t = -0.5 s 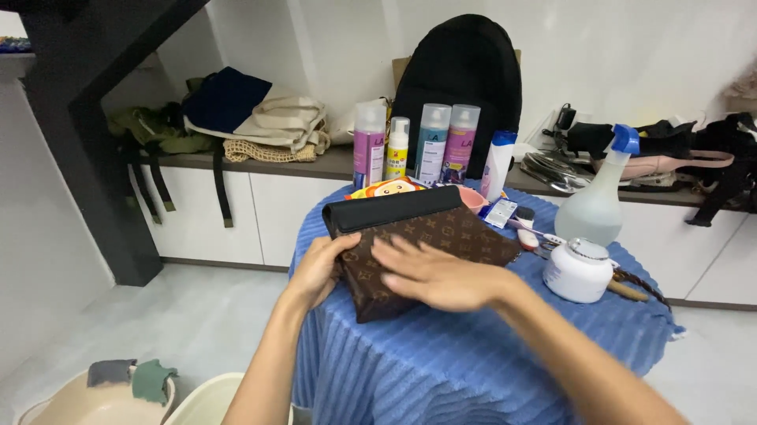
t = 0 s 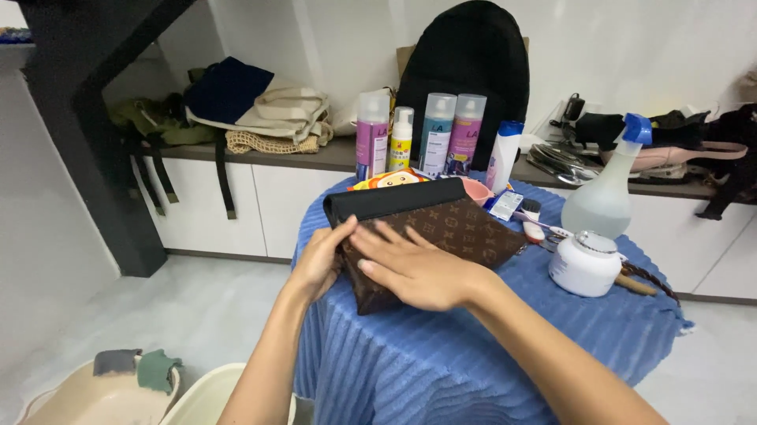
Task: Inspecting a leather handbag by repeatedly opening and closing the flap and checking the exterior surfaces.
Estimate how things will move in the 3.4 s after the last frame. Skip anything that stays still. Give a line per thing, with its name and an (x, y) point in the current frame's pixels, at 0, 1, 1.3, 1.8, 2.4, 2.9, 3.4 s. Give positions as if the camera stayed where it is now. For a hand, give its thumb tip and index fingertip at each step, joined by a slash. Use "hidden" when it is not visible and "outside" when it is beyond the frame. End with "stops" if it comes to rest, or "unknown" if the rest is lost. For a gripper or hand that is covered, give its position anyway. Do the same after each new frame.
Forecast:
brown monogram handbag with black flap: (419, 240) (415, 238) (415, 239) (412, 243) (393, 221) (409, 221) (390, 234)
left hand: (364, 212)/(375, 229) (332, 200)/(342, 212) (332, 202)/(360, 208) (348, 217)/(356, 225) (363, 211)/(347, 182) (452, 269)/(445, 194) (418, 252)/(367, 181)
right hand: (366, 268)/(353, 240) (398, 287)/(377, 264) (390, 313)/(365, 270) (532, 256)/(539, 239) (558, 255)/(588, 253) (554, 256)/(585, 262) (561, 241)/(578, 262)

